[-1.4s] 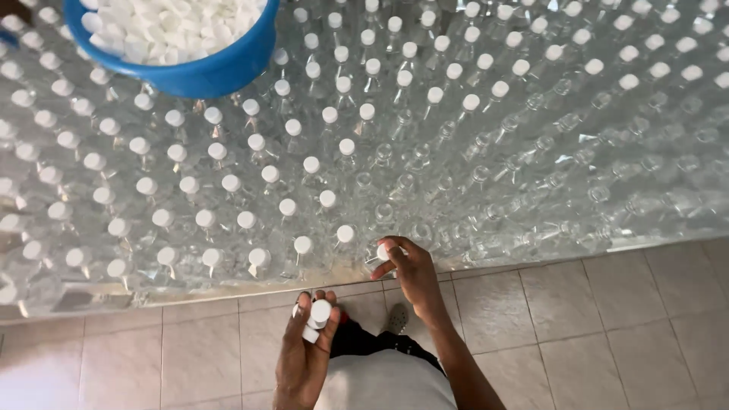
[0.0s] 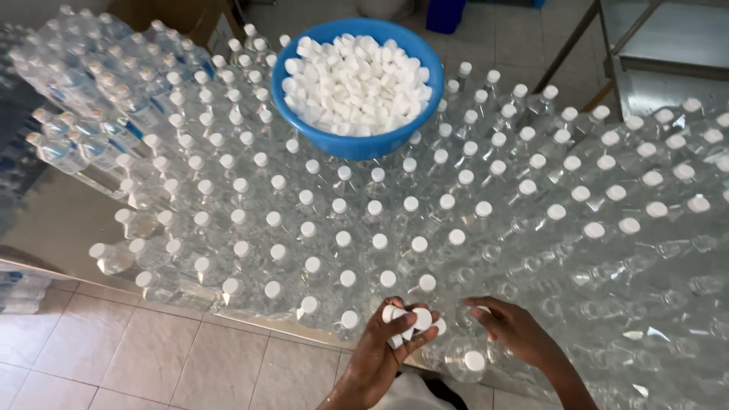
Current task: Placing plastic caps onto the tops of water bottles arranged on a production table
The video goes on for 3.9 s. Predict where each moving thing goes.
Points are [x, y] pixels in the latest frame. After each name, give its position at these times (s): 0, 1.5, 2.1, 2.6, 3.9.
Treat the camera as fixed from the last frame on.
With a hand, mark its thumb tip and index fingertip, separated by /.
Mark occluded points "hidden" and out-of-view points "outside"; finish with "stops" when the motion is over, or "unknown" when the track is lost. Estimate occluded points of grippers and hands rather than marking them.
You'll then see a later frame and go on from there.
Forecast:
handful of white caps: [410, 322] [459, 334] [445, 330] [451, 323] [444, 331]
white bottle cap: hidden [493, 279] [474, 266] [479, 270] [479, 270]
left hand: [413, 315]/[402, 313] [459, 312]/[464, 316] [444, 309]/[452, 304] [444, 299]/[456, 304] [452, 315]/[453, 298]
right hand: [475, 312]/[463, 306] [489, 293]/[485, 272] [469, 271]/[460, 269] [477, 280]/[471, 255] [493, 245]/[490, 244]

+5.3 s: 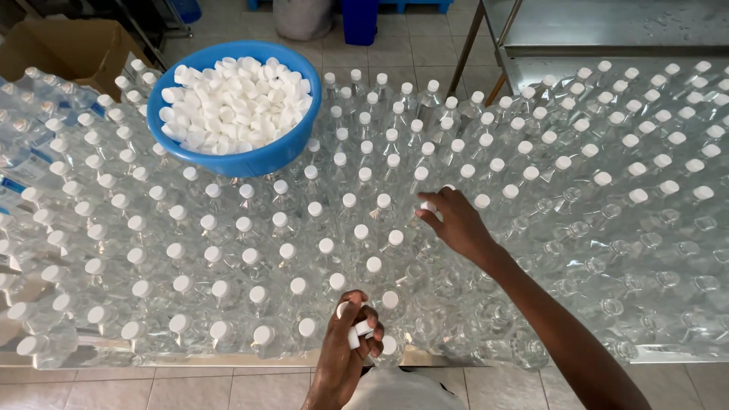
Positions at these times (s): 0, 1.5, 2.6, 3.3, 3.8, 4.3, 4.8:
white bottle cap: hidden [376, 302] [431, 241] stops
white bottle cap: hidden hidden hidden [382, 302] [447, 251] [411, 271] [411, 264]
white bottle cap: hidden hidden hidden hidden hidden [345, 312] [375, 304]
left hand: [356, 297]/[365, 304] [390, 309]/[377, 288] [366, 295]/[372, 292] [384, 300]/[380, 291] [349, 294]/[366, 310] [350, 326]/[352, 311] [380, 309]/[368, 309]
right hand: [416, 217]/[416, 196] [381, 286]/[369, 272] [426, 238]/[423, 242] [413, 280]/[405, 250] [440, 265]/[436, 241] [411, 270]/[404, 269] [405, 268]/[402, 260]

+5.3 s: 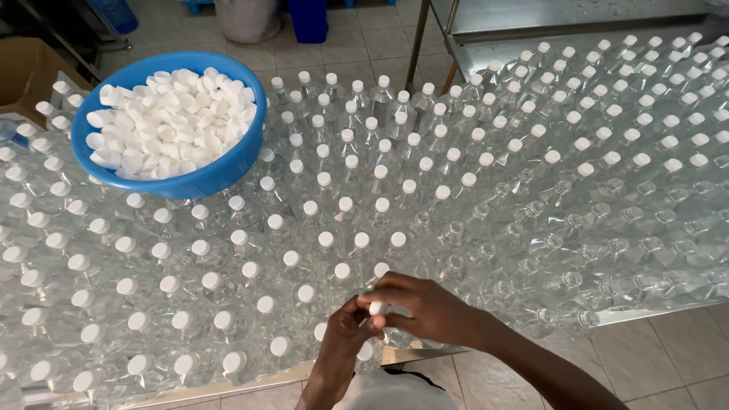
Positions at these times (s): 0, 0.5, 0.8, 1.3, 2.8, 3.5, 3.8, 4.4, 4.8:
handful of white caps: hidden hidden hidden hidden hidden [112, 101] [138, 141] [363, 348] [383, 380]
white bottle cap: [377, 307] [425, 216] stops
white bottle cap: hidden hidden hidden hidden hidden hidden hidden [381, 306] [444, 325]
left hand: [385, 318]/[381, 311] [315, 315]/[320, 306] [240, 289]/[251, 280] [152, 116]/[106, 96] [171, 121]/[164, 102] [106, 70]/[107, 83] [132, 102]/[150, 105] [365, 311]/[379, 308] [385, 348]/[405, 333]
right hand: [381, 318]/[362, 294] [414, 221]/[421, 218] [417, 215]/[417, 222] [421, 217]/[423, 211] [494, 346]/[496, 331] [494, 341]/[493, 327] [459, 318]/[457, 301] [400, 323]/[388, 285] [446, 344]/[438, 313]

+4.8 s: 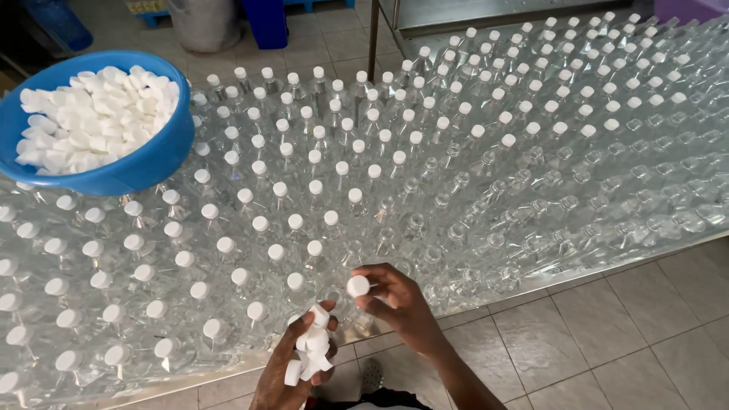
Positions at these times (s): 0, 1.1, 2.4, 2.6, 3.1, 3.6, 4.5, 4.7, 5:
handful of white caps: [310, 347] [250, 365] [305, 380] [316, 382] [324, 373] [328, 371] [298, 344] [307, 335] [322, 328]
white bottle cap: [359, 286] [336, 300] stops
white bottle cap: hidden hidden [313, 341] [329, 340] [356, 246] stops
left hand: [309, 315]/[334, 303] [239, 331]/[262, 319] [307, 340]/[325, 339] [321, 344]/[340, 344] [322, 337]/[347, 325] [320, 336]/[339, 325] [300, 306]/[325, 302] [309, 299]/[336, 293] [324, 287]/[337, 293]
right hand: [359, 302]/[355, 276] [330, 312]/[332, 295] [311, 354]/[297, 328] [324, 354]/[316, 333] [352, 259]/[351, 241] [355, 259]/[349, 246] [352, 248]/[346, 252] [347, 248]/[345, 252] [345, 243]/[344, 235]

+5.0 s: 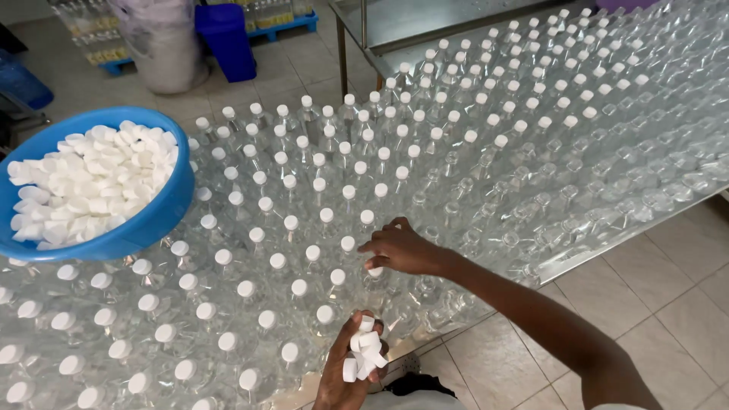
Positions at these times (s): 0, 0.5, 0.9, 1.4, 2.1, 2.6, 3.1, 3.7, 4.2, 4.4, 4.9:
handful of white caps: [364, 353] [397, 330] [397, 327] [382, 333] [387, 331] [379, 306] [398, 314] [402, 303] [396, 303] [388, 305] [380, 309]
white bottle cap: hidden [394, 298] [410, 229] [398, 219] [397, 222] [403, 214] stops
white bottle cap: hidden hidden hidden hidden hidden hidden [404, 291] [411, 275] [453, 169] [456, 150] [454, 154]
left hand: [359, 311]/[372, 315] [378, 289]/[401, 290] [381, 288]/[404, 284] [365, 298]/[380, 302] [375, 291]/[388, 297] [364, 272]/[375, 281] [386, 278]/[400, 275] [391, 268]/[403, 274] [384, 272]/[400, 274] [376, 278]/[387, 282] [366, 279]/[377, 280]
right hand: [366, 263]/[363, 255] [395, 299]/[389, 293] [410, 220]/[400, 226] [400, 214]/[390, 214] [397, 215]/[391, 218] [404, 264]/[385, 248] [402, 300]/[391, 286] [404, 286]/[402, 274] [443, 181]/[440, 164] [446, 160]/[448, 147] [444, 148]/[447, 153]

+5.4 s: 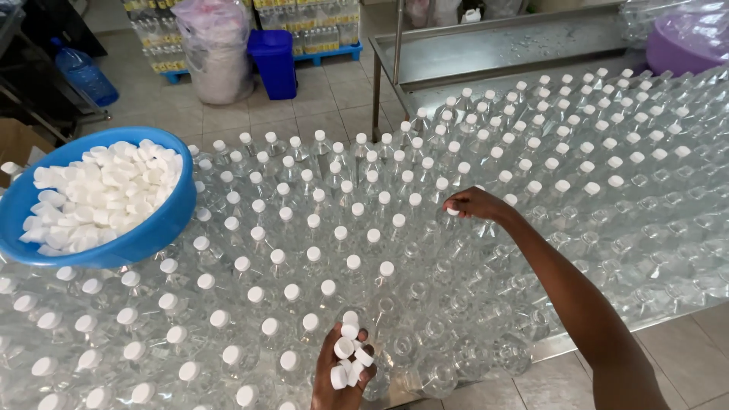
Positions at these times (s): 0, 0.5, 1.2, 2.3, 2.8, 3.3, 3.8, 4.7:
handful of white caps: [350, 359] [362, 361] [362, 376] [352, 372] [356, 373] [359, 372] [347, 373] [344, 378]
white bottle cap: hidden hidden hidden hidden [371, 355] [434, 239] [411, 243] hidden
left hand: [340, 324]/[351, 327] [353, 323]/[364, 333] [351, 334]/[367, 345] [338, 337]/[351, 352] [352, 330]/[376, 343] [346, 336]/[353, 338] [329, 338]/[345, 344] [333, 342]/[345, 346]
right hand: [447, 203]/[443, 206] [400, 272]/[394, 263] [432, 222]/[425, 216] [423, 217]/[427, 207] [356, 398]/[346, 368] [424, 251]/[424, 233] [404, 241]/[404, 243] [390, 261]/[396, 234]

